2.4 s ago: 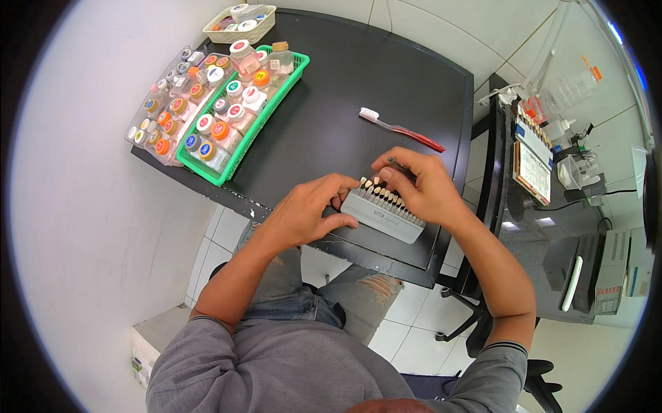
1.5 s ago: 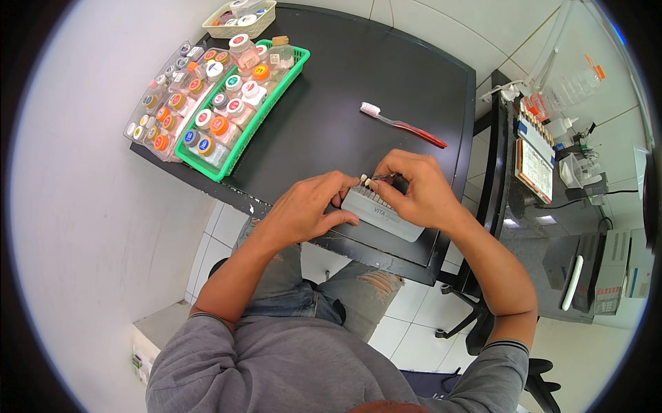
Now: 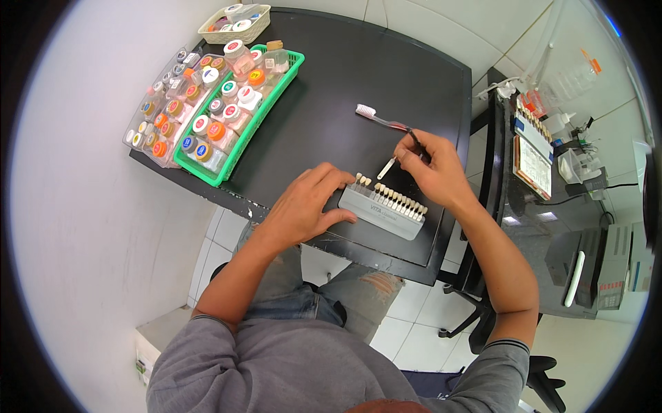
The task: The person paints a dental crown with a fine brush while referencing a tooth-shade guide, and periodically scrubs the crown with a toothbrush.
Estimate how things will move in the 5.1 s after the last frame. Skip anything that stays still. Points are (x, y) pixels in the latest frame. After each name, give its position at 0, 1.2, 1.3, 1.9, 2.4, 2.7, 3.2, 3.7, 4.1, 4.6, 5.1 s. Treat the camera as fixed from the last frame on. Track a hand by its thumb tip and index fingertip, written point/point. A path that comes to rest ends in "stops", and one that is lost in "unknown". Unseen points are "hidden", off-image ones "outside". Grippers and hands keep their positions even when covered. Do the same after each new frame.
single tooth shade tab: (387, 168) (392, 142) (390, 141) (393, 147) (392, 148) (393, 149) (393, 147) (400, 152) (405, 155) (394, 148) (394, 150)
fine black-handled paintbrush: (418, 144) (472, 139) (467, 138) (456, 146) (454, 143) (456, 147) (454, 142) (432, 132) (431, 136) (456, 150) (456, 148)
left hand: (355, 221)/(351, 182) (386, 151)/(388, 144) (386, 151)/(388, 144) (388, 152)/(394, 147) (388, 155)/(392, 149) (387, 156)/(393, 150) (386, 156)/(394, 149) (390, 150)/(400, 155) (396, 162)/(405, 159) (389, 158)/(398, 154) (389, 159)/(398, 155)
right hand: (401, 154)/(402, 156) (479, 116)/(452, 123) (480, 116)/(452, 128) (428, 145)/(428, 137) (427, 142)/(428, 135) (429, 142)/(431, 134) (427, 142)/(428, 135) (428, 158)/(414, 141) (424, 155)/(417, 141) (425, 149)/(426, 145) (424, 143)/(427, 142)

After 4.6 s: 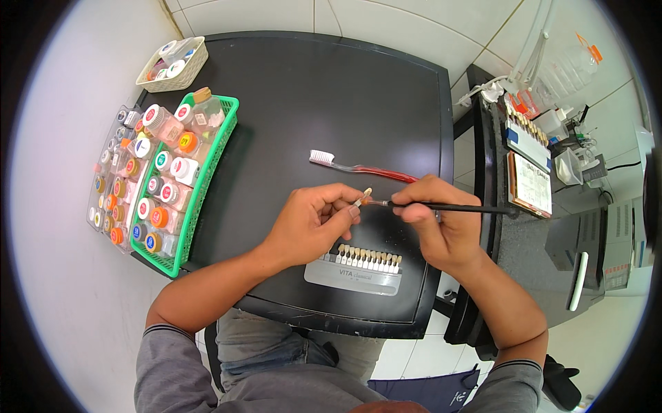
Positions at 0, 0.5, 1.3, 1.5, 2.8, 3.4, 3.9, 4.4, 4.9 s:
fine black-handled paintbrush: (437, 206) (436, 202) (435, 201) (438, 196) (438, 183) (433, 187) (439, 197) (441, 188) (445, 192)
left hand: (356, 212)/(367, 202) (356, 213)/(367, 204) (356, 214)/(367, 207) (354, 213)/(366, 203) (352, 216)/(366, 208) (350, 215)/(364, 207) (352, 215)/(364, 208) (349, 211)/(363, 184) (348, 199)/(364, 185)
right hand: (395, 213)/(397, 201) (394, 201)/(398, 197) (393, 198)/(396, 196) (398, 196)/(400, 197) (405, 182)/(404, 188) (402, 185)/(404, 192) (400, 190)/(403, 195) (407, 181)/(408, 185) (402, 192)/(407, 187)

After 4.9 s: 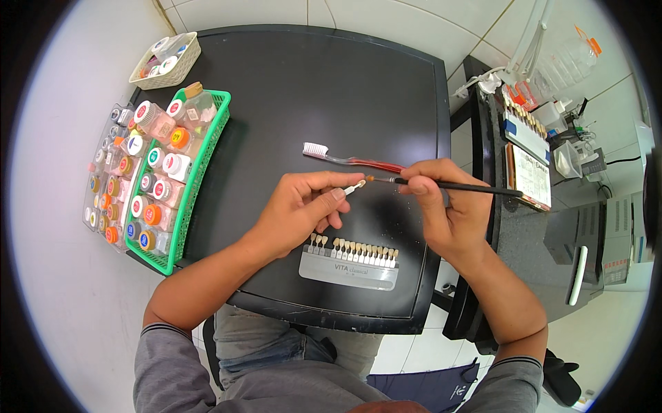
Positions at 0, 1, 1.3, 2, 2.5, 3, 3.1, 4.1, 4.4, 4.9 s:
single tooth shade tab: (354, 188) (353, 192) (354, 195) (354, 195) (306, 145) (329, 307) (329, 308) (332, 298) stops
fine black-handled paintbrush: (443, 185) (444, 188) (444, 190) (434, 188) (400, 209) (388, 225) (380, 228) (363, 239) (366, 230) (363, 236)
left hand: (343, 192)/(360, 178) (345, 193)/(363, 184) (345, 193)/(362, 189) (346, 195)/(360, 193) (296, 163)/(309, 171) (311, 303)/(316, 302) (313, 302)/(316, 301) (313, 297)/(323, 290) (315, 296)/(321, 291) (317, 292)/(318, 295)
right hand: (398, 184)/(403, 179) (407, 179)/(406, 181) (405, 182)/(405, 183) (397, 184)/(402, 186) (367, 214)/(367, 223) (342, 241)/(345, 238) (340, 240)/(347, 238) (326, 258)/(342, 252) (330, 245)/(346, 239) (327, 259)/(341, 251)

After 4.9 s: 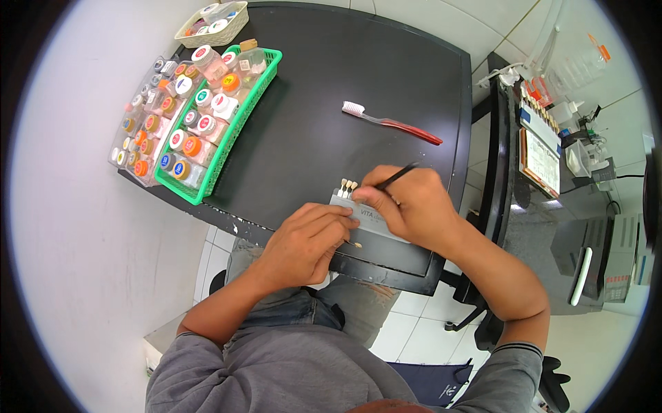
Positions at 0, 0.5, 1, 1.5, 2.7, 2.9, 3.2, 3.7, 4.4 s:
gray VITA tooth-shade guide holder: (372, 217) (373, 214) (373, 214) (373, 214) (374, 224) (371, 218) (368, 229) stops
single tooth shade tab: (353, 244) (338, 209) (292, 182) (302, 194) (326, 214) (325, 213) (322, 220) stops
fine black-handled paintbrush: (391, 181) (403, 154) (423, 128) (431, 118) (435, 148) (437, 153) (418, 169) (397, 168) (429, 160)
red-handled toothbrush: (392, 123) (392, 123) (391, 120) (412, 109) (412, 163) (412, 170) (395, 191) (379, 195) (397, 185)
left hand: (340, 237)/(340, 240) (324, 212)/(329, 213) (288, 188)/(294, 187) (311, 205)/(308, 198) (347, 234)/(323, 216) (342, 223)/(321, 219) (341, 228)/(319, 226) stops
right hand: (356, 197)/(369, 194) (400, 158)/(399, 152) (403, 133)/(404, 123) (425, 119)/(422, 113) (417, 154)/(428, 153) (419, 159)/(431, 158) (401, 181)/(409, 176) (380, 187)/(389, 181) (399, 172)/(409, 166)

